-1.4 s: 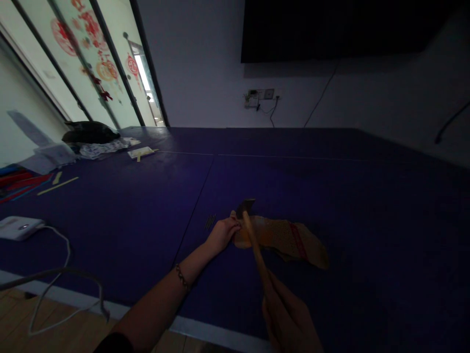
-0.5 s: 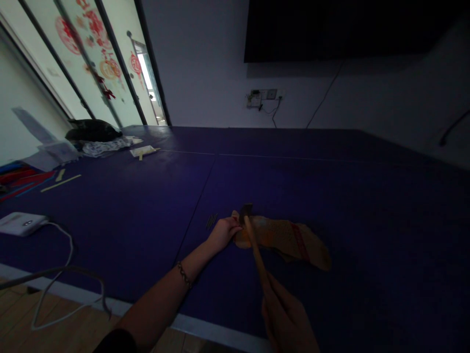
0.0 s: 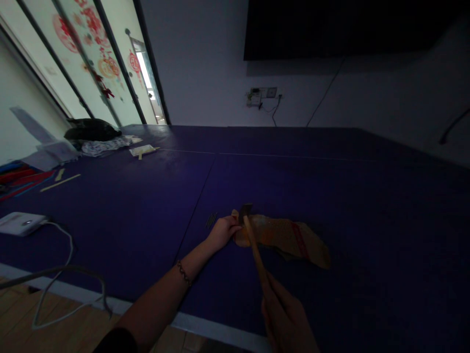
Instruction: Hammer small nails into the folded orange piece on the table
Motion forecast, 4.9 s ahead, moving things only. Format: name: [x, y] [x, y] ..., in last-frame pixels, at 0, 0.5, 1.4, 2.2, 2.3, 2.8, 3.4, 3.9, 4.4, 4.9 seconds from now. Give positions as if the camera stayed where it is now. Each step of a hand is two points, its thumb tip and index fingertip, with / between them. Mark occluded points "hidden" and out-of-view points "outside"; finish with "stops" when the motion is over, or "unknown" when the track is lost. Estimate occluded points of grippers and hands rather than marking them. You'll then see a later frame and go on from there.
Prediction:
claw hammer with wooden handle: [255, 249] [292, 246] [304, 256] [302, 255] [301, 255] [299, 256] [299, 255] [299, 255] [299, 255] [293, 252]
small metal nail: hidden hidden hidden hidden hidden [228, 218] [236, 222] stops
left hand: [241, 228]/[240, 233] [225, 221]/[227, 219] [205, 223]/[204, 226] [247, 232]/[247, 232] [249, 232]/[249, 233] [227, 220]/[230, 222] [233, 224]/[234, 230] stops
right hand: [268, 294]/[262, 274] [298, 285]/[293, 270] [309, 293]/[302, 278] [309, 287]/[302, 278] [307, 288]/[300, 277] [306, 291]/[294, 277] [306, 290]/[298, 278] [306, 291]/[297, 279] [305, 290]/[295, 278] [303, 296]/[293, 277]

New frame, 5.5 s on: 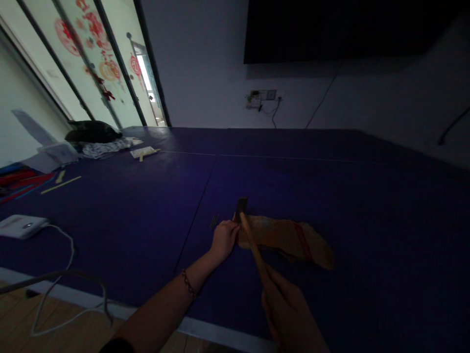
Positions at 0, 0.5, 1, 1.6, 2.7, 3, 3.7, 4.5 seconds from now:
claw hammer with wooden handle: [253, 246] [257, 241] [252, 246] [256, 243] [289, 262] [289, 262] [289, 262] [285, 257]
left hand: [238, 228]/[240, 235] [237, 229]/[239, 235] [237, 229]/[240, 237] [236, 230]/[239, 235] [242, 230]/[237, 236] [242, 232]/[236, 237] [239, 225]/[244, 222] [240, 228]/[243, 229]
right hand: [261, 278]/[252, 268] [262, 270]/[254, 262] [258, 269]/[249, 268] [264, 274]/[255, 265] [306, 305]/[301, 292] [306, 304]/[298, 292] [307, 303]/[298, 290] [301, 314]/[293, 294]

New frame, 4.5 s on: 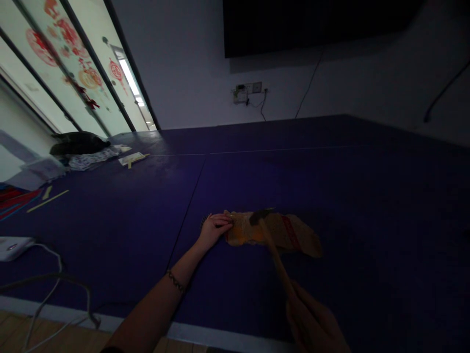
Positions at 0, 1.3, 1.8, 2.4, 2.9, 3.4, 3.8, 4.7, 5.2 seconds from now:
claw hammer with wooden handle: [274, 251] [244, 245] [274, 247] [279, 254] stops
right hand: [289, 307]/[284, 287] [255, 278]/[249, 265] [287, 285]/[280, 274] [291, 287]/[284, 276] [293, 288]/[287, 277] stops

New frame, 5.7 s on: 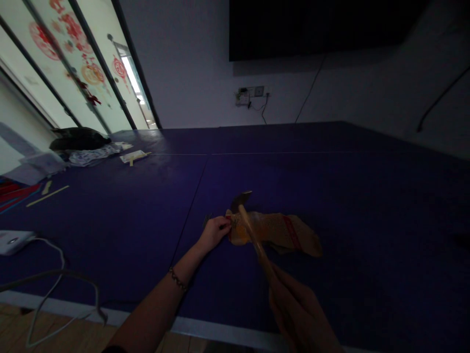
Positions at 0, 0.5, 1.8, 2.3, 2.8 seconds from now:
claw hammer with wooden handle: [255, 239] [246, 241] [287, 249] hidden hidden
left hand: [230, 228]/[233, 232] [231, 228]/[235, 230] [214, 220]/[218, 218] [204, 223]/[202, 225] [205, 223]/[203, 227]
right hand: [273, 280]/[265, 266] [252, 272]/[247, 260] [301, 288]/[297, 276] unknown

